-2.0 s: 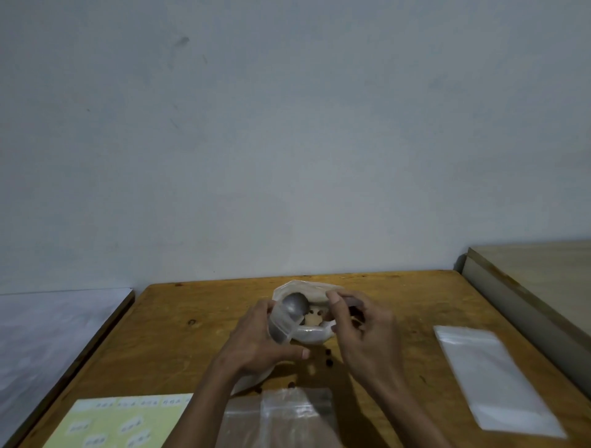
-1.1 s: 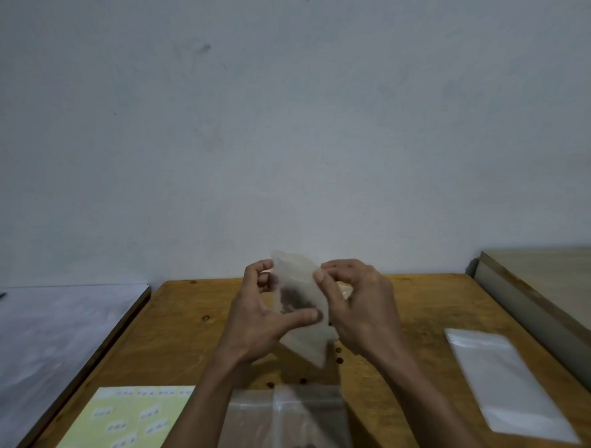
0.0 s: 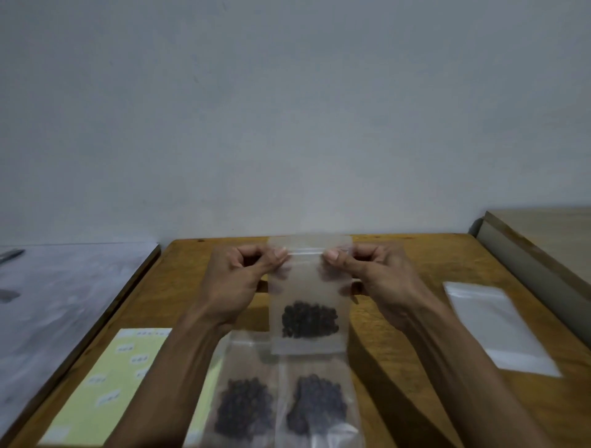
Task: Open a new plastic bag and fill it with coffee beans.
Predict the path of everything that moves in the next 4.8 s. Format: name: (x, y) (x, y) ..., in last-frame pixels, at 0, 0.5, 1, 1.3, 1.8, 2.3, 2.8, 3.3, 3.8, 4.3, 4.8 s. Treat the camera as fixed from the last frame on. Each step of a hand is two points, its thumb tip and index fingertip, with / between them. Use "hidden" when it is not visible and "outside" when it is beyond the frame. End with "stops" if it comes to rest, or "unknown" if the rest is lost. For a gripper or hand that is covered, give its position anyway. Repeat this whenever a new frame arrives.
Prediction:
frosted zip pouch: (309, 296) (249, 388) (258, 364) stops
frosted zip pouch: (499, 327) (499, 327) (499, 327) (499, 327) (486, 325) (455, 287) (307, 274) (291, 275) (302, 255) (303, 258) (303, 270)
left hand: (284, 249)/(289, 261) (234, 328)/(228, 338) (291, 285)/(281, 272) (426, 276)/(416, 265) (477, 327)/(458, 296) (442, 254)/(435, 253) (324, 238)/(296, 245) (293, 243)/(290, 263) (290, 257)/(275, 268) (333, 315)/(308, 212) (324, 310)/(315, 244)
right hand: (326, 253)/(323, 262) (266, 329)/(279, 333) (306, 295)/(313, 275) (438, 277)/(441, 269) (492, 325)/(520, 305) (483, 288)/(481, 274) (314, 252)/(315, 251) (297, 259)/(291, 254) (328, 246)/(327, 257) (324, 255)/(317, 251) (304, 281)/(301, 273)

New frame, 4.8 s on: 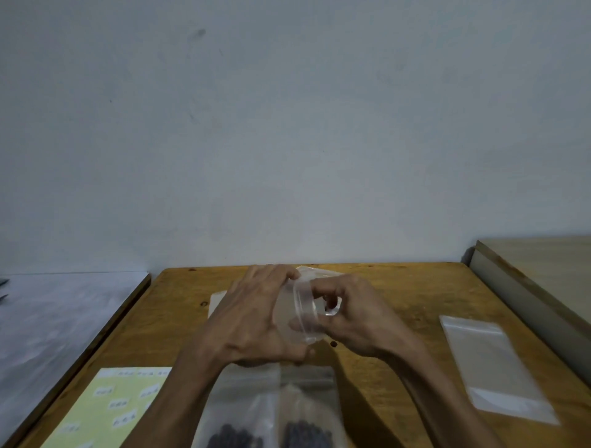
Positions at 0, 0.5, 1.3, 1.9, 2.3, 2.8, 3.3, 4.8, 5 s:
frosted zip pouch: (291, 309) (273, 322) (276, 318) (269, 326) (271, 328) (273, 330) (274, 330) (267, 335) (268, 335)
metal spoon: hidden (337, 311) (340, 311) (342, 310) (345, 284) (346, 299) (343, 317) (346, 310) (349, 300)
left hand: (312, 352)/(304, 280) (309, 338)/(293, 275) (317, 319)/(296, 269) (302, 331)/(293, 282) (307, 335)/(289, 285) (311, 332)/(286, 283) (317, 333)/(292, 280) (308, 336)/(289, 287) (311, 335)/(289, 287)
right hand: (291, 321)/(289, 313) (339, 319)/(355, 305) (361, 305)/(351, 308) (357, 305)/(348, 308) (371, 276)/(363, 279) (354, 298)/(347, 292) (362, 314)/(353, 312) (366, 302)/(355, 306) (375, 295)/(368, 294)

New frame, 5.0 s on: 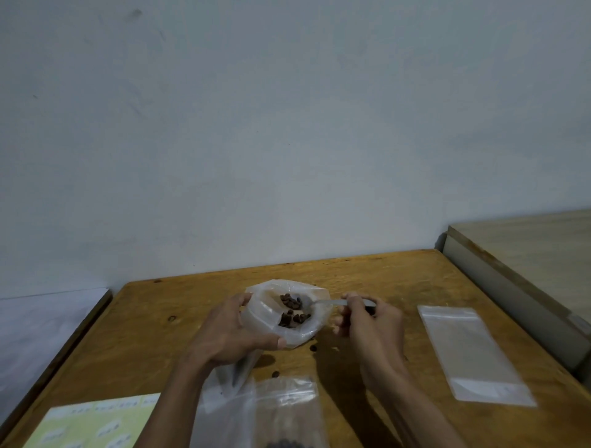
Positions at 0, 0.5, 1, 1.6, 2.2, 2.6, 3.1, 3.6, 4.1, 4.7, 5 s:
frosted zip pouch: (238, 351) (230, 348) (223, 324) (265, 318) (270, 356) (275, 380) outside (288, 443) stops
frosted zip pouch: (472, 355) (472, 355) (472, 355) (472, 355) (472, 355) (472, 355) (472, 355) (472, 355) (456, 352) (458, 366) (446, 347)
metal spoon: (325, 302) (318, 280) (319, 315) stops
left hand: (286, 344)/(261, 293) (272, 330)/(244, 287) (259, 307)/(218, 261) (242, 286)/(244, 280) (266, 298)/(267, 297) (250, 320)/(254, 323) (282, 400)/(251, 393) (355, 325)/(337, 319) (454, 361)/(434, 340) (442, 374)/(429, 343) (433, 306)/(400, 288)
right hand: (351, 295)/(343, 295) (337, 271)/(326, 276) (310, 292)/(319, 280) (295, 269)/(293, 276) (279, 296)/(278, 301) (294, 311)/(295, 324) (301, 386)/(308, 377) (391, 321)/(394, 311) (450, 342)/(477, 347) (447, 335)/(479, 330) (462, 309)/(465, 290)

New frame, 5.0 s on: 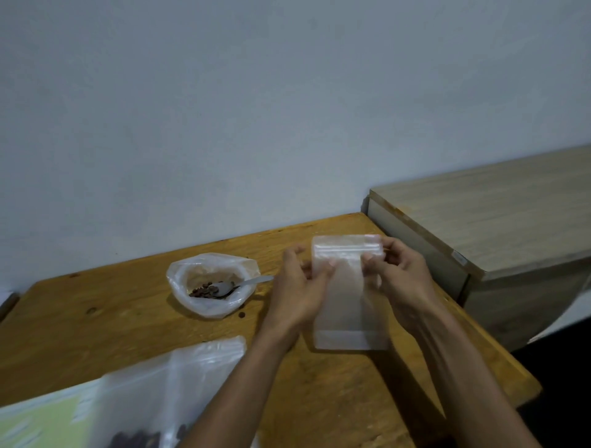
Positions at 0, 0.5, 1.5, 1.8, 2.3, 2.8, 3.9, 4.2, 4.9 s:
frosted zip pouch: (349, 292) (214, 289) (150, 274) (149, 277) (166, 287) (166, 297) (148, 333) (147, 328) (153, 322)
left hand: (336, 258)/(313, 247) (226, 221)/(210, 244) (165, 247)/(158, 284) (164, 259)/(139, 292) (209, 339)/(184, 228) (208, 333)/(195, 247) (201, 323)/(174, 276) (202, 315)/(176, 271) (207, 314)/(191, 271)
right hand: (363, 258)/(366, 241) (219, 250)/(223, 241) (186, 247)/(184, 258) (191, 260)/(183, 252) (200, 273)/(187, 267) (189, 304)/(176, 279) (238, 285)/(237, 279) (240, 282)/(235, 275) (251, 290)/(237, 300)

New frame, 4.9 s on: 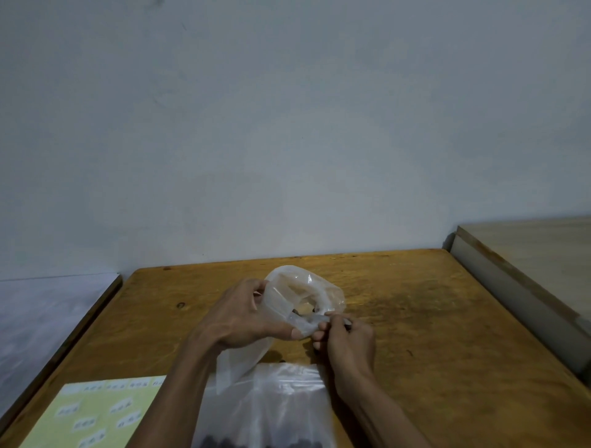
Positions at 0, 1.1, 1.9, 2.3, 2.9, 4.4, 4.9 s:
frosted zip pouch: (254, 334) (249, 343) (249, 346) (256, 341) (261, 341) (246, 327) (241, 330)
metal spoon: (321, 319) (324, 288) (318, 288) (324, 295) (322, 316) (329, 316) (329, 311)
rolled-down plastic bag of coffee beans: (304, 299) (304, 299) (288, 294) (294, 299) (312, 299) stops
left hand: (300, 336)/(280, 287) (289, 343)/(266, 297) (291, 349)/(270, 307) (294, 353)/(262, 298) (299, 347)/(279, 297) (283, 334)/(276, 290) (275, 349)/(270, 295)
right hand: (334, 317)/(320, 325) (341, 279)/(330, 281) (329, 291)/(323, 283) (331, 301)/(326, 292) (342, 312)/(329, 317) (356, 310)/(342, 315) (350, 306)/(334, 314)

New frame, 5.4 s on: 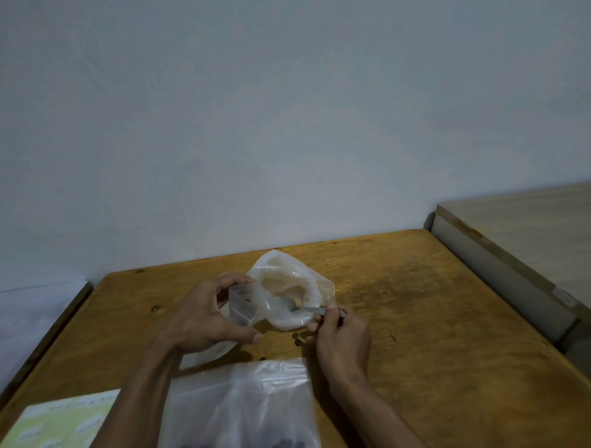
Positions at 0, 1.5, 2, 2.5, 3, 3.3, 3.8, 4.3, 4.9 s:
frosted zip pouch: (224, 328) (232, 332) (218, 338) (215, 331) (228, 301) (233, 306) (235, 297) (244, 296) (245, 290)
metal spoon: (309, 309) (311, 307) (310, 303) (324, 282) (326, 262) (274, 248) (365, 255) (349, 278) hidden
rolled-down plastic bag of coffee beans: (288, 290) (294, 286) (288, 290) (268, 276) (264, 266) stops
left hand: (257, 343)/(258, 285) (261, 355)/(259, 291) (251, 365)/(249, 300) (256, 329)/(237, 286) (267, 291)/(239, 250) (275, 289)/(245, 250) (264, 275)/(229, 247) (274, 276)/(234, 241) (208, 253)/(209, 248)
right hand: (333, 303)/(319, 310) (334, 297)/(323, 304) (334, 296)/(323, 302) (353, 273)/(343, 278) (357, 252)/(348, 256) (293, 232)/(284, 242) (386, 249)/(377, 249) (349, 286)/(355, 285) (268, 232)/(268, 238)

